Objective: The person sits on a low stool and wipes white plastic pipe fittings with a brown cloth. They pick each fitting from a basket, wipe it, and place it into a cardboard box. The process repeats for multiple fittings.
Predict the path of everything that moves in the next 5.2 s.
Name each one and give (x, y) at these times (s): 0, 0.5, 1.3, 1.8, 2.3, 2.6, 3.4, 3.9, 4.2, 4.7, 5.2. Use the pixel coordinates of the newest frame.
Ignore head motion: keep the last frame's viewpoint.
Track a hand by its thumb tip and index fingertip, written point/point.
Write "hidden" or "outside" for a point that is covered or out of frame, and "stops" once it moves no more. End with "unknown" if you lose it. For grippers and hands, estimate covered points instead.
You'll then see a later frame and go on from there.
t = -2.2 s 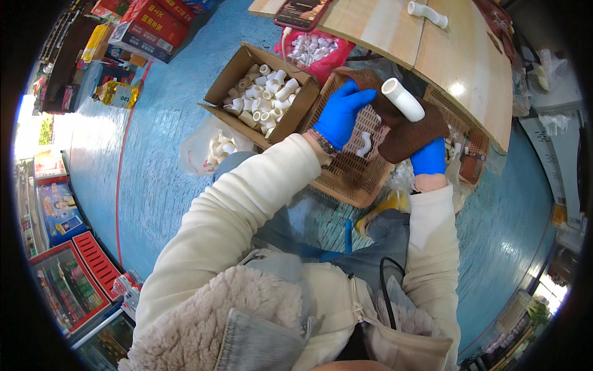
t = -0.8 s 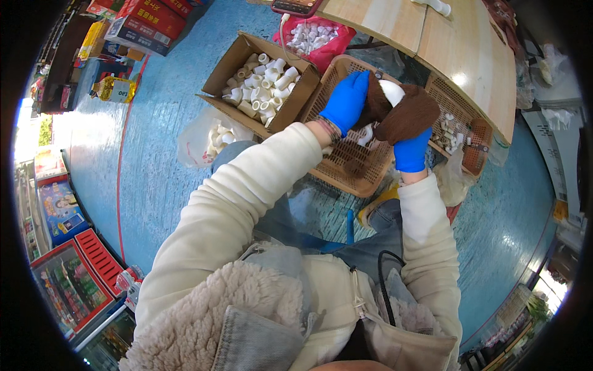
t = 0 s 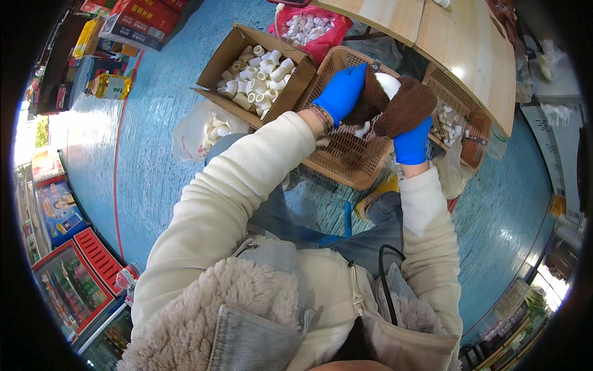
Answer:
brown cloth: (403, 109) (380, 127) (406, 116) (444, 116) (444, 107) (413, 109) (399, 115) (408, 107) (443, 107) (425, 109) (408, 122)
large curved white pipe fitting: (387, 85) (389, 85) (391, 85) (410, 90) (398, 97) (377, 101) (398, 78) (404, 89) (403, 97) (402, 94) (392, 89)
left hand: (365, 79)/(367, 74) (368, 69)/(373, 62) (370, 68)/(381, 63) (361, 65)/(367, 60) (384, 108)/(384, 78) (386, 112)/(378, 95) (375, 79)/(389, 106) (386, 95)/(390, 120) (376, 88)/(385, 126) (384, 94)/(388, 124) (383, 103)/(374, 77)
right hand: (397, 106)/(400, 94) (369, 112)/(371, 94) (399, 102)/(403, 88) (412, 106)/(429, 84) (427, 107)/(441, 96) (383, 110)/(396, 92) (380, 111)/(393, 90) (417, 94)/(406, 84) (435, 97)/(430, 84) (419, 98)/(420, 88) (409, 99)/(409, 86)

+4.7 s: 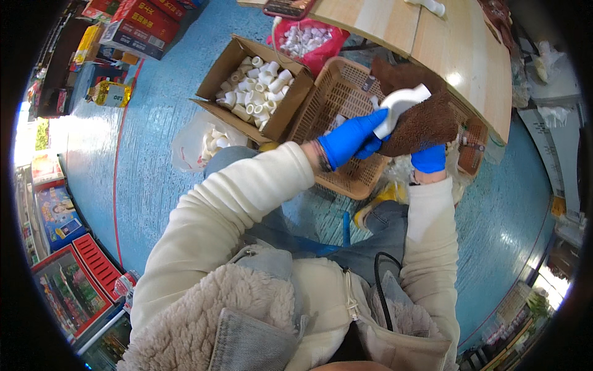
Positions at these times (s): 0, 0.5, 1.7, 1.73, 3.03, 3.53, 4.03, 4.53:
brown cloth: (422, 119) (404, 132) (393, 123) (386, 126) (413, 121) (424, 109) (394, 126) (401, 131)
large curved white pipe fitting: (397, 105) (388, 100) (366, 93) (369, 94) (387, 102) (388, 79) (408, 93) (390, 112)
left hand: (380, 106)/(384, 135) (379, 115)/(370, 88) (358, 75)/(376, 80) (357, 78)/(374, 83) (386, 114)/(382, 98) (380, 95)/(370, 60) (363, 81)/(371, 72) (372, 106)/(382, 88)
right hand: (415, 108)/(416, 98) (405, 109)/(405, 96) (393, 123)/(397, 104) (386, 122)/(390, 104) (417, 115)/(416, 103) (434, 108)/(431, 96) (403, 110)/(415, 99) (400, 121)/(403, 112)

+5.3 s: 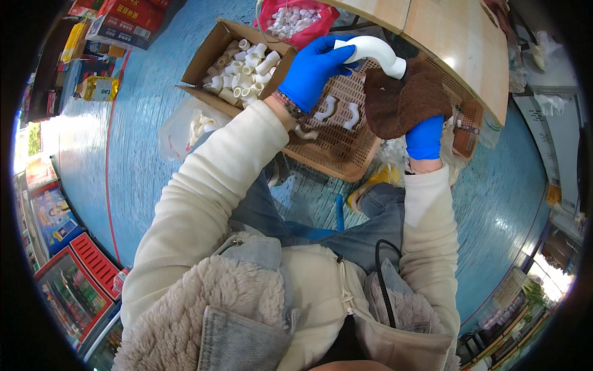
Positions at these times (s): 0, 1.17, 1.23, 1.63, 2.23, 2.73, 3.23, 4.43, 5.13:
brown cloth: (408, 100) (433, 110) (436, 112) (386, 117) (387, 111) (390, 96) (398, 85) (440, 103) (443, 136)
large curved white pipe fitting: (373, 49) (381, 125) (378, 123) (383, 56) (377, 76) (373, 71) (322, 54) hidden hidden
left hand: (349, 49)/(350, 40) (386, 123)/(398, 108) (382, 113)/(398, 117) (391, 83)/(384, 45) (390, 96)/(386, 51) (352, 86)/(358, 62) (290, 48)/(304, 51) (236, 90)/(245, 75) (297, 127)/(297, 124)
right hand: (401, 87)/(408, 75) (410, 113)/(416, 96) (418, 117)/(425, 100) (384, 96)/(390, 81) (380, 82)/(387, 67) (385, 88)/(388, 79) (401, 80)/(396, 62) (461, 105)/(465, 87) (427, 144)/(438, 115)

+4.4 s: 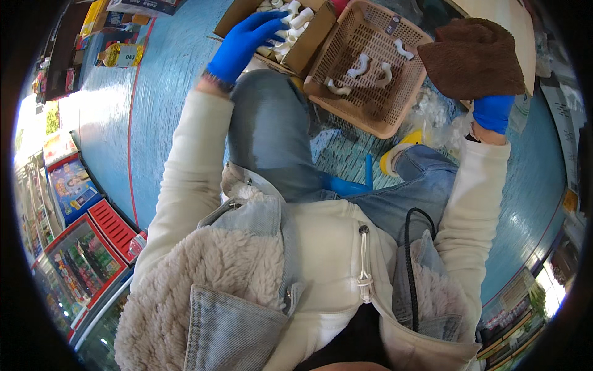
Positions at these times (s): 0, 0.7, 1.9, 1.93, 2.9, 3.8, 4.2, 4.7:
brown cloth: (473, 59) (477, 86) (457, 65) (456, 64) (439, 69) (440, 68) (455, 70) (435, 65)
slim curved white pipe fitting: (337, 90) (341, 92) (428, 24) (432, 27) (425, 45) (452, 31) (456, 41) (434, 31)
left hand: (277, 24)/(285, 14) (330, 83)/(329, 81) (410, 39)/(406, 23) (413, 43)/(412, 25) (432, 46)/(429, 34) (433, 48)/(430, 37) (426, 39)/(436, 47) (409, 11)/(415, 5)
right hand: (492, 62)/(495, 48) (462, 92)/(472, 66) (466, 52)/(472, 39) (464, 53)/(469, 39) (442, 53)/(438, 42) (408, 47)/(416, 42) (443, 49)/(442, 34) (406, 56)/(423, 34)

